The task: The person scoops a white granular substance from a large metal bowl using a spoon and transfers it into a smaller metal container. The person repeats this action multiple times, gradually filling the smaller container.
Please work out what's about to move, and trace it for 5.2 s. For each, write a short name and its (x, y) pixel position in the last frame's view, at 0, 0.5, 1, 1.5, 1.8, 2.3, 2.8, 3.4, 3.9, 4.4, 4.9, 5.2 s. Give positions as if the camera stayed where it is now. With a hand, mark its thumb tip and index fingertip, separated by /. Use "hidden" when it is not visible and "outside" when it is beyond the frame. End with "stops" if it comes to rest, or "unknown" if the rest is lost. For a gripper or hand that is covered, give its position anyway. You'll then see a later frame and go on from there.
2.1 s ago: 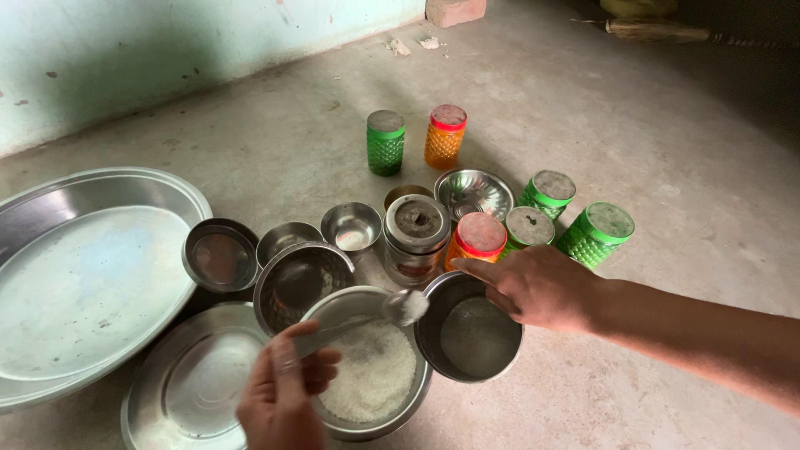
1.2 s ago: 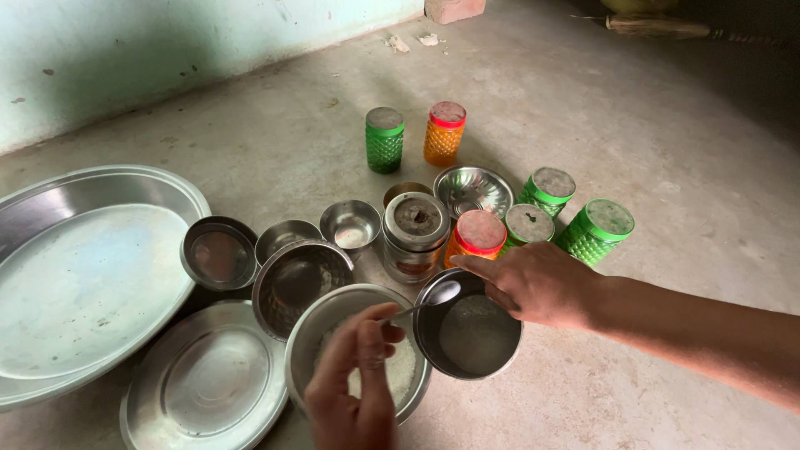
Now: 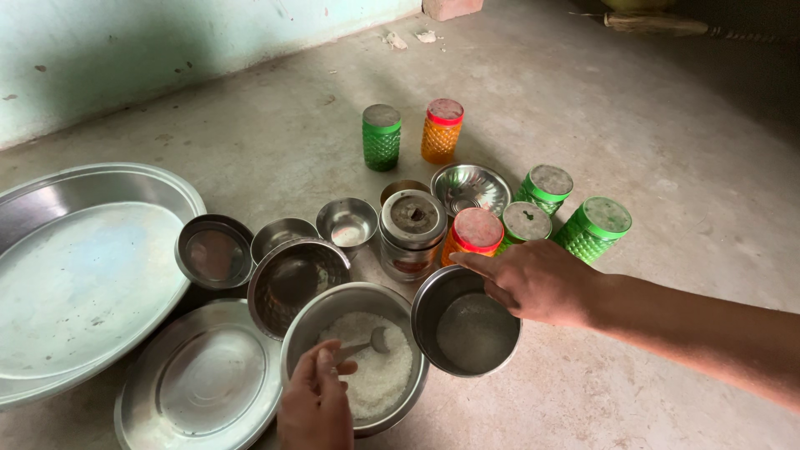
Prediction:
metal spoon: (355, 349) (335, 338) (375, 315) (404, 307) (413, 301) (314, 337) (350, 351) (346, 348) (344, 322) (407, 313) (415, 310) (334, 311)
left hand: (322, 351)/(335, 346) (271, 355)/(293, 345) (301, 333)/(330, 322) (356, 323)/(376, 305) (368, 327)/(386, 308) (286, 339)/(293, 331) (316, 347)/(328, 344) (292, 363)/(309, 353) (266, 346)/(290, 334) (369, 333)/(381, 309) (383, 329)/(394, 312) (289, 329)/(304, 318)

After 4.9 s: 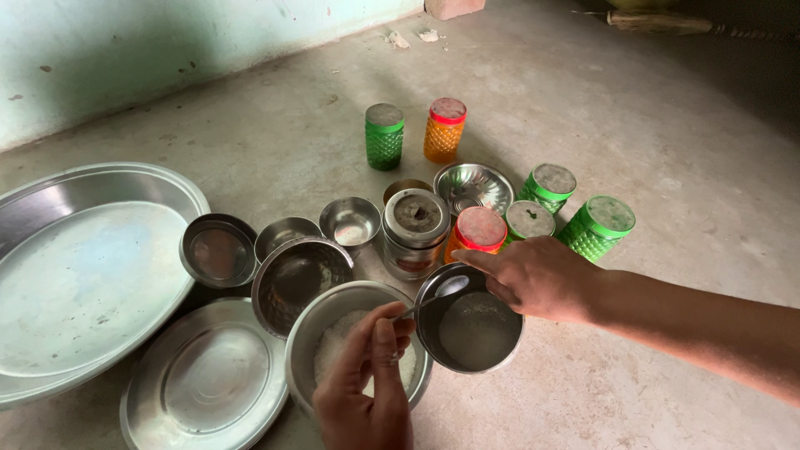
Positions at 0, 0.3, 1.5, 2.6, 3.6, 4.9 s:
metal spoon: (416, 307) (335, 309) (350, 353) (409, 307) (347, 342) (341, 319)
left hand: (384, 327)/(395, 310) (291, 327)/(305, 316) (301, 358)/(317, 354) (359, 328)/(376, 308) (322, 352)/(318, 349) (272, 340)/(274, 325)

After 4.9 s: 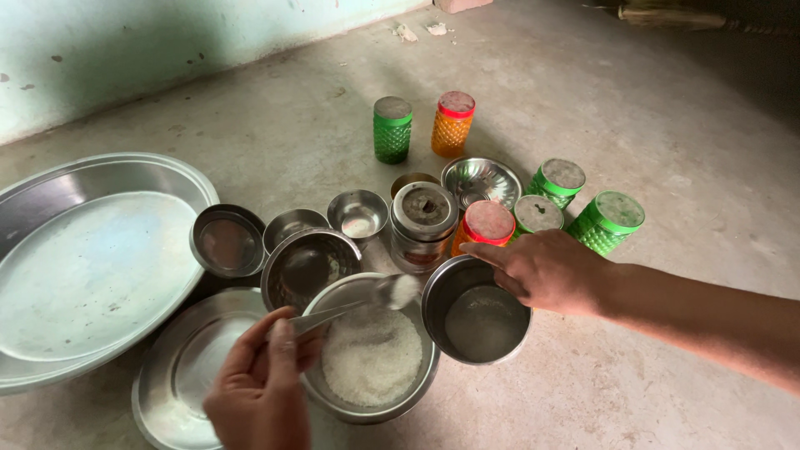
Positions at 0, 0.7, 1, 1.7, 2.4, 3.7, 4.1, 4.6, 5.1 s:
metal spoon: (350, 307) (442, 317) (343, 319) (343, 353) (334, 319) (415, 304) (436, 300) (333, 315) (339, 339)
left hand: (282, 327)/(284, 313) (421, 329)/(427, 304) (291, 317)/(298, 304) (312, 350)/(318, 341) (258, 338)/(269, 321) (367, 318)/(382, 302) (405, 317)/(416, 304) (286, 334)/(293, 315) (305, 345)/(314, 329)

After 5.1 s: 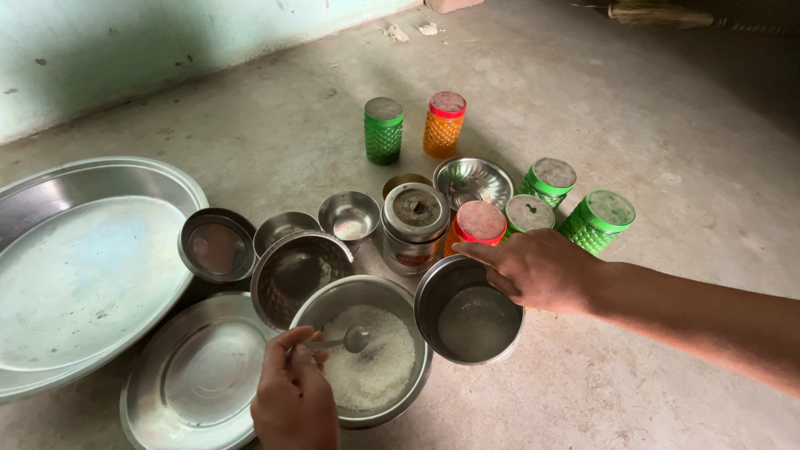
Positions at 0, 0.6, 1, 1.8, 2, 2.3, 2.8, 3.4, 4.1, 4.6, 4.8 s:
metal spoon: (332, 344) (354, 349) (343, 349) (381, 303) (404, 300) (430, 294) (323, 350) (341, 352) (349, 351) stops
left hand: (298, 350)/(307, 334) (320, 355)/(329, 341) (297, 360)/(302, 346) (313, 330)/(322, 309) (361, 322)/(374, 304) (396, 321)/(406, 305) (297, 345)/(305, 334) (313, 345)/(320, 339) (320, 346)/(330, 341) stops

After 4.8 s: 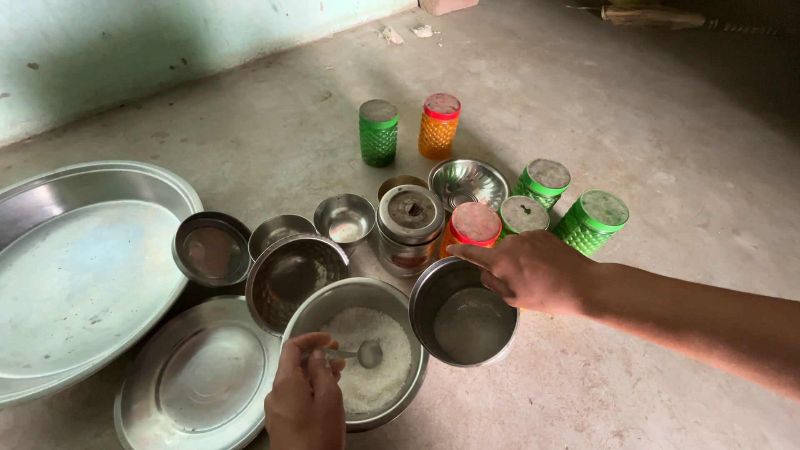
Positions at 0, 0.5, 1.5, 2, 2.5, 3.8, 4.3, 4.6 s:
metal spoon: (348, 355) (345, 356) (337, 357) (341, 320) (407, 305) (355, 349) (336, 354) (331, 336)
left hand: (317, 348)/(325, 344) (313, 352)/(322, 345) (293, 366)/(299, 353) (273, 343)/(283, 328) (378, 324)/(391, 302) (321, 366)/(327, 356) (278, 373)/(285, 361) (259, 359)/(269, 344)

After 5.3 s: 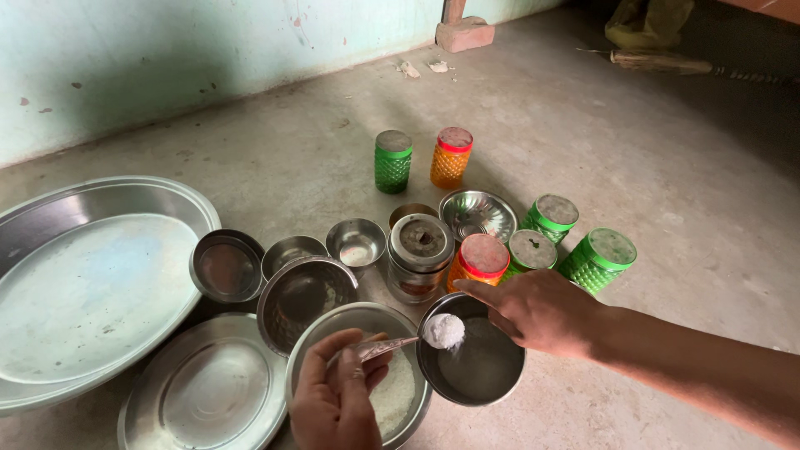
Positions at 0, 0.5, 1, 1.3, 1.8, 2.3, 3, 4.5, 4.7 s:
metal spoon: (406, 341) (420, 331) (426, 332) (329, 349) (318, 370) (354, 377) (340, 333) (322, 363) (321, 360)
left hand: (349, 350)/(354, 331) (379, 347)/(391, 328) (373, 346)/(382, 329) (274, 363)/(278, 347) (288, 382)/(288, 369) (314, 384)/(316, 373) (271, 350)/(277, 334) (288, 369)/(280, 352) (299, 367)/(289, 348)

